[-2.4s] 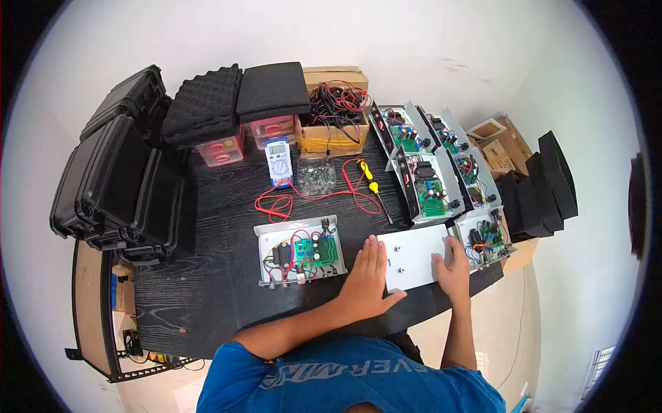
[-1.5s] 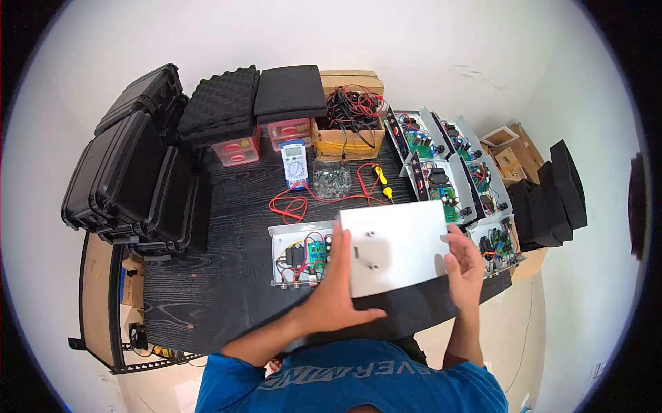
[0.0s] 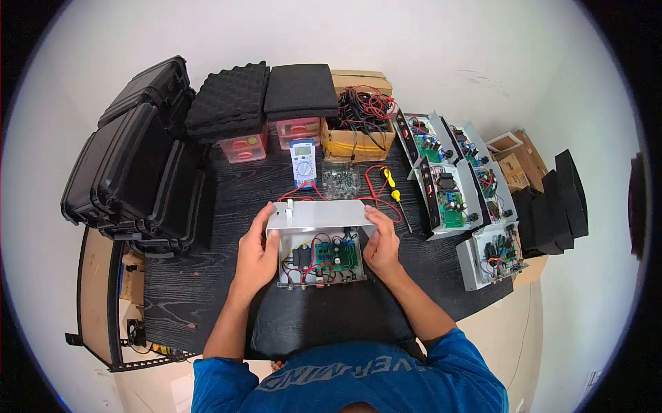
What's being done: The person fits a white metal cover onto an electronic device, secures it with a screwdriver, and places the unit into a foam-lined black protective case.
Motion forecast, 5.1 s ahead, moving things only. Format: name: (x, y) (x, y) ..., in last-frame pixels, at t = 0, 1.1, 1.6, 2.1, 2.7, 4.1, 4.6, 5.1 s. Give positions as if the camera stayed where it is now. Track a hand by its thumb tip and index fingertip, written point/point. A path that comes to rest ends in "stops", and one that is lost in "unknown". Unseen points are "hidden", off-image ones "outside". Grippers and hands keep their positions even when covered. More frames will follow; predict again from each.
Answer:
white metal cover: (319, 216) (314, 225) (322, 225) (325, 226) (323, 226) (327, 243) stops
left hand: (279, 235)/(271, 206) (270, 230)/(262, 208) (278, 233)/(268, 211) (282, 233)/(272, 211) (282, 234)/(271, 212) (293, 252)/(281, 221) (287, 267)/(283, 220) (287, 286)/(281, 223)
right hand: (373, 227)/(370, 213) (361, 233)/(362, 211) (364, 234)/(366, 210) (367, 232)/(369, 210) (365, 235)/(366, 211) (359, 247)/(365, 217) (360, 244)/(366, 216) (370, 266)/(367, 213)

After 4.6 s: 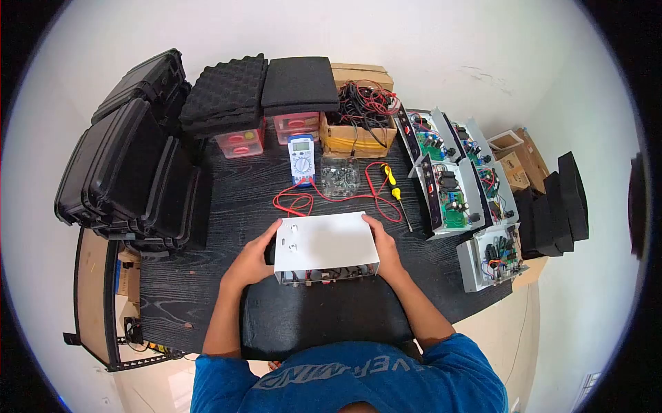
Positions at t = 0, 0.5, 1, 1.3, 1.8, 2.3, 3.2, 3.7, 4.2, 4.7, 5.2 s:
white metal cover: (326, 243) (327, 244) (327, 246) (326, 248) (332, 247) (354, 225) (344, 213) stops
electronic device chassis with circuit board: (327, 274) (327, 274) (327, 274) (327, 274) (339, 280) (351, 270) (350, 257) (351, 260) (349, 259) hidden hidden
left hand: (284, 267)/(280, 218) (285, 286)/(278, 221) (284, 291)/(279, 221) (288, 290)/(278, 220) (317, 288)/(320, 217) (341, 273)/(335, 196) (345, 266)/(319, 192) (357, 267)/(374, 222) (355, 260)/(369, 227) stops
right hand: (359, 244)/(366, 215) (369, 266)/(367, 212) (374, 281)/(369, 210) (371, 280)/(369, 211) (370, 280)/(369, 213) (395, 193)/(380, 161) (338, 174)/(341, 171) (368, 252)/(365, 245) (361, 257)/(355, 248) (351, 255)/(350, 242) (352, 257)/(350, 245)

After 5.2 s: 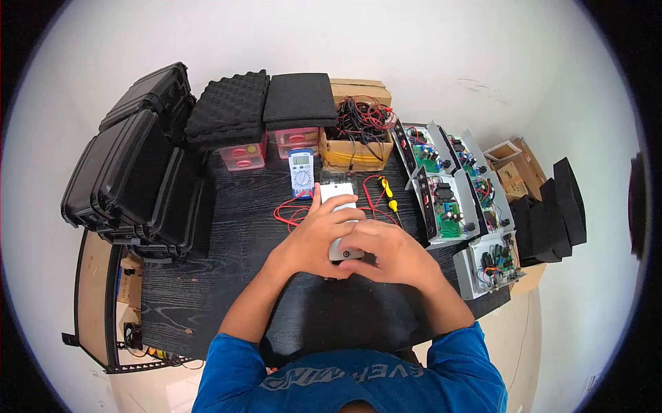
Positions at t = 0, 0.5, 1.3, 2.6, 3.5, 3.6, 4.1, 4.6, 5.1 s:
right hand: (347, 263)/(346, 252) (349, 261)/(347, 252) (350, 263)/(345, 254) (352, 188)/(352, 186) (340, 174)/(342, 173) (345, 170)/(346, 168) (347, 186)/(347, 185) (345, 185)/(346, 186) (344, 178)/(344, 173)

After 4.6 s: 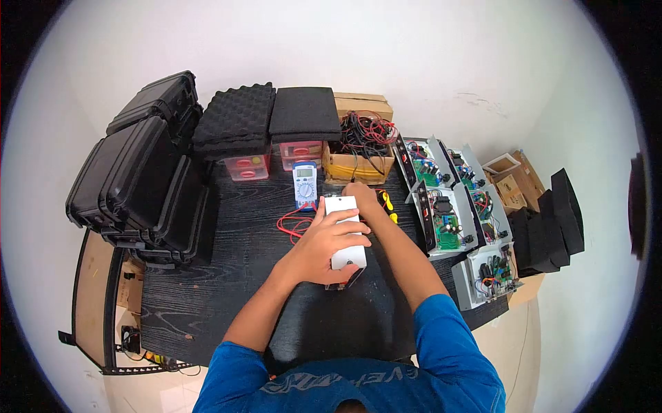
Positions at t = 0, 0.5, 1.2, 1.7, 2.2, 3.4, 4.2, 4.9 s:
yellow and black screwdriver: (393, 216) (393, 216) (393, 216) (393, 216) (393, 216) (398, 208) (376, 153) (371, 160)
small dark screw: hidden (345, 188) (339, 197) stops
right hand: (346, 198)/(348, 199) (347, 191)/(347, 186) (346, 199)/(343, 195) (343, 201)/(341, 195) (341, 202)/(343, 196) (393, 207)/(399, 202) (383, 150)/(384, 124) (375, 163)/(377, 136)

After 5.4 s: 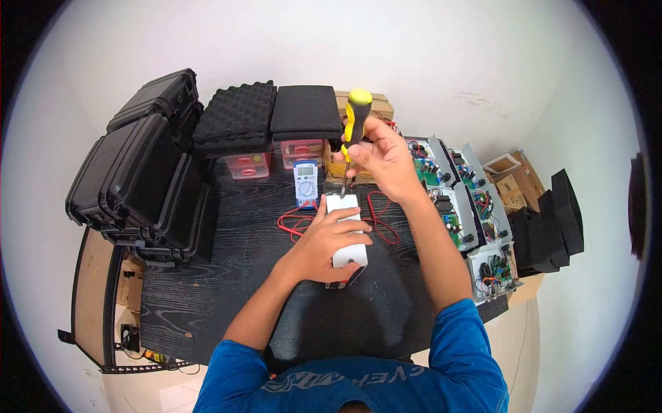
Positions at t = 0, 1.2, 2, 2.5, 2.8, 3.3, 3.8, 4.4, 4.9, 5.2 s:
right hand: (349, 149)/(345, 121) (345, 143)/(339, 129) (352, 129)/(345, 121) (345, 140)/(347, 119) (342, 139)/(340, 122) (345, 137)/(343, 131) (348, 138)/(347, 127) (347, 139)/(348, 126) (344, 140)/(357, 130) (350, 134)/(350, 124)

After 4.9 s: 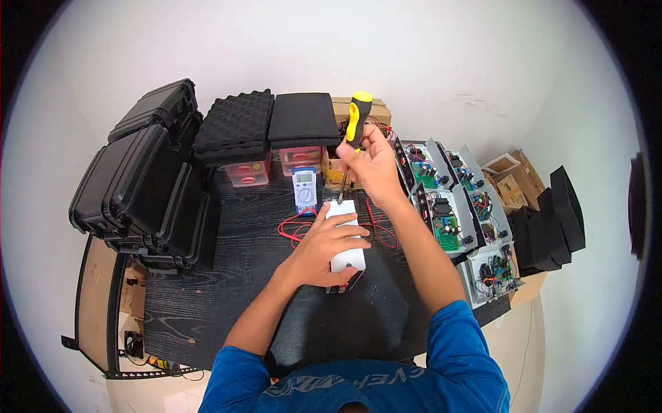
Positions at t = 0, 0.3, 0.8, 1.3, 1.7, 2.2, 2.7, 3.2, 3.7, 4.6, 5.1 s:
yellow and black screwdriver: (351, 151) (350, 151) (350, 150) (347, 151) (349, 150) (347, 151) (343, 151) (346, 151) (388, 171) (377, 231) (369, 228)
right hand: (339, 147)/(351, 137) (344, 141)/(344, 132) (342, 145)/(343, 129) (343, 146)/(344, 137) (344, 147)/(348, 136) (345, 146)/(344, 135) (338, 151)/(349, 134) (342, 143)/(334, 136) (400, 163)/(374, 152) (379, 240)/(358, 217) (366, 241)/(358, 202)

